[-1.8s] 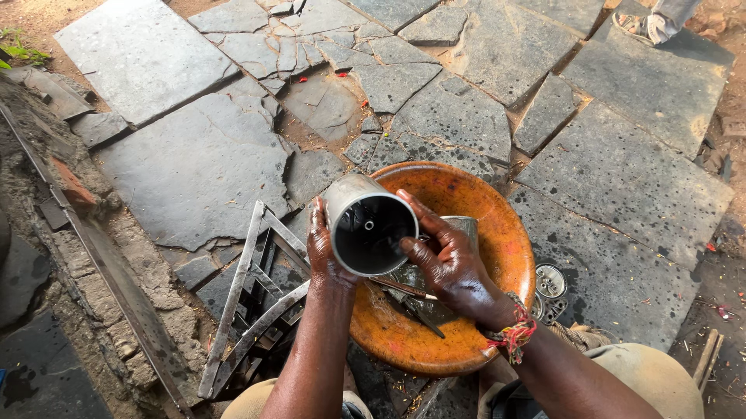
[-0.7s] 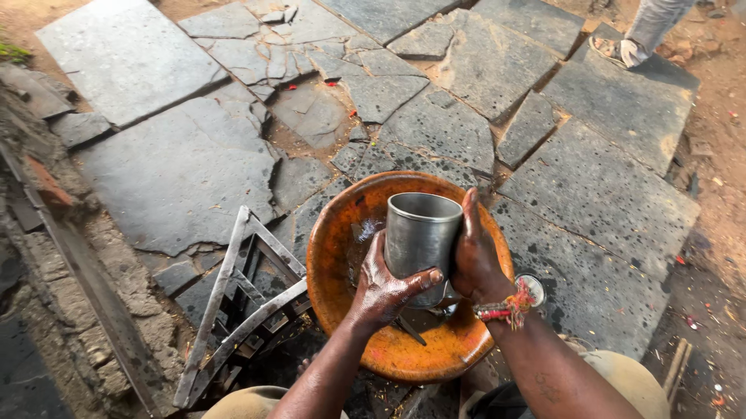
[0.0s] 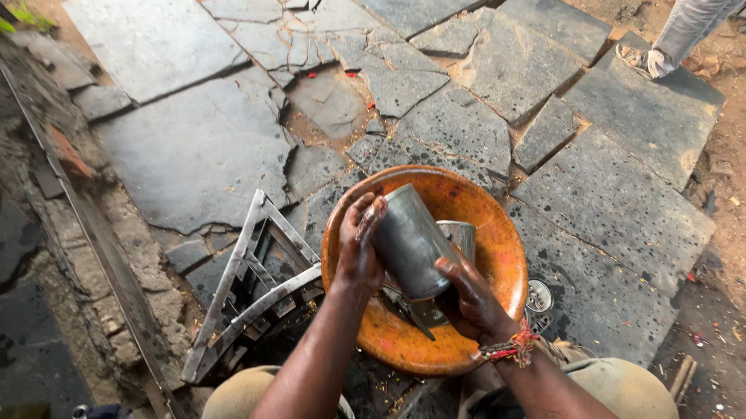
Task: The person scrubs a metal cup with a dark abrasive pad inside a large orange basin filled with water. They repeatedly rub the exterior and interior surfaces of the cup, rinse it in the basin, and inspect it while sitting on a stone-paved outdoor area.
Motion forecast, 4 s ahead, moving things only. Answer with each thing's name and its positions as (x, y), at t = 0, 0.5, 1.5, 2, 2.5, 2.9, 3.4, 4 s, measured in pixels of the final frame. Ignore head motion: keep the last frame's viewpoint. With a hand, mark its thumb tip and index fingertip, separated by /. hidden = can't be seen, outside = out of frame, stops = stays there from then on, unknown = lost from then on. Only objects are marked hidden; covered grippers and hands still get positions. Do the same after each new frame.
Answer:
cylindrical metal cup: (410, 241) (460, 204) (492, 201) (471, 215) (460, 228) (454, 228) (445, 222) (433, 231)
dark brown abrasive strip: hidden (407, 253) (401, 242) (399, 218) (431, 222) (426, 219) (433, 234) (408, 218)
left hand: (379, 208)/(378, 195) (395, 226)/(383, 209) (383, 236)/(384, 232) (389, 230)/(394, 221) (427, 241)/(430, 207) (440, 240)/(412, 192) (433, 229)/(409, 219) (414, 216)/(410, 212)
right hand: (450, 260)/(429, 236) (498, 225)/(474, 206) (528, 214)/(502, 207) (497, 226)/(486, 213) (479, 240)/(475, 228) (473, 252)/(468, 235) (444, 263)/(473, 218) (439, 279)/(458, 225)

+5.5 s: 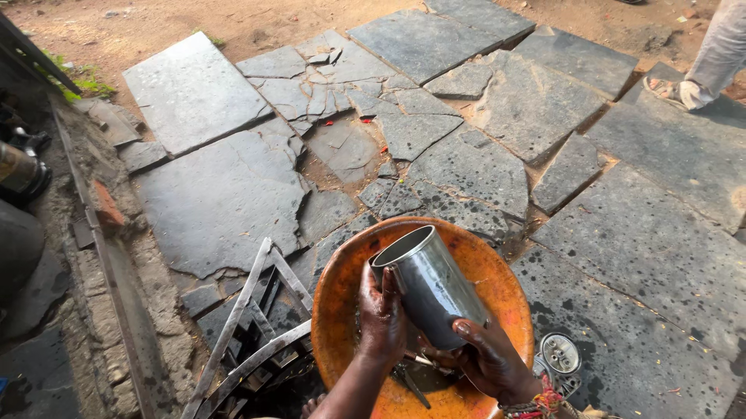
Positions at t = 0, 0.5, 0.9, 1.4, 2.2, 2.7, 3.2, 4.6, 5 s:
cylindrical metal cup: (428, 287) (419, 303) (440, 296) (431, 295) (416, 307) (420, 322) (400, 284) (409, 289) (397, 301)
dark brown abrasive strip: (390, 280) (370, 266) (386, 270) (380, 301) (382, 292) (380, 274) (367, 283) stops
left hand: (386, 273)/(392, 251) (404, 307)/(371, 237) (428, 312)/(399, 245) (381, 278)/(377, 248) (392, 286)/(378, 249) (387, 295)/(383, 246) (384, 268)/(358, 234) (375, 263)/(365, 235) (307, 252)/(355, 250)
right hand: (460, 324)/(444, 300) (453, 341)/(451, 296) (488, 303)/(470, 274) (427, 336)/(474, 276) (414, 362)/(441, 282) (445, 362)/(440, 307) (410, 360)/(448, 273) (427, 325)/(438, 276) (404, 347)/(431, 287)

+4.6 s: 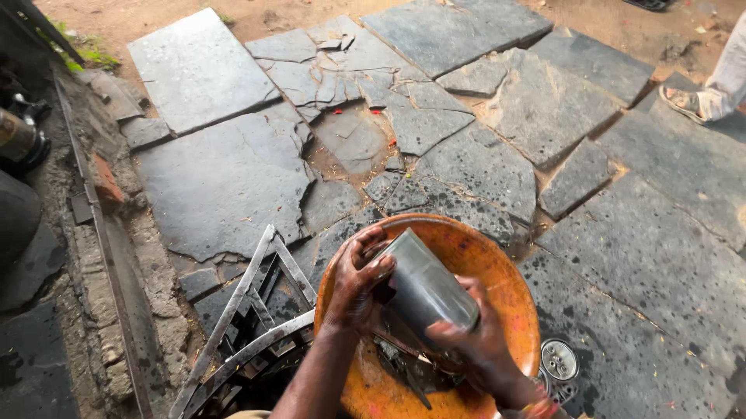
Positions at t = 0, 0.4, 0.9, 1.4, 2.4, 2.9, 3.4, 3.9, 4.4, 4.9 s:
cylindrical metal cup: (422, 285) (407, 296) (430, 272) (415, 278) (423, 297) (422, 300) (415, 284) (424, 290) stops
dark brown abrasive strip: (380, 277) (373, 276) (366, 275) (370, 268) hidden hidden (383, 267) (393, 270) (402, 278) (394, 267)
left hand: (391, 256)/(379, 225) (319, 238)/(367, 240) (347, 258)/(355, 245) (372, 259)/(377, 251) (392, 279)/(389, 225) (387, 275)/(389, 229) (378, 263)/(383, 228) (390, 269)/(390, 227) (398, 273)/(395, 226) (386, 262)/(386, 226)
right hand: (439, 323)/(451, 274) (412, 343)/(444, 284) (430, 311)/(455, 272) (414, 322)/(462, 269) (424, 296)/(459, 249) (429, 326)/(435, 276) (424, 336)/(449, 281) (425, 343)/(465, 277) (422, 348)/(465, 275) (407, 356)/(465, 273)

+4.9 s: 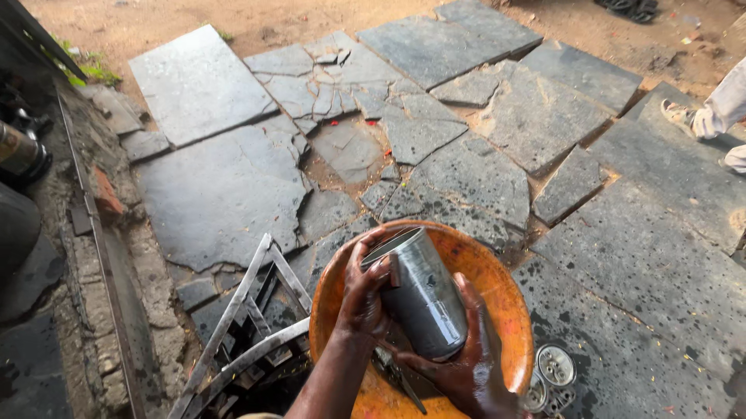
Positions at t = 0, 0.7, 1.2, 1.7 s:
dark brown abrasive strip: (392, 271) (402, 278) (405, 272) (379, 281)
right hand: (406, 358)/(461, 276) (433, 349)/(450, 288) (410, 344)/(462, 278) (425, 353)/(466, 283)

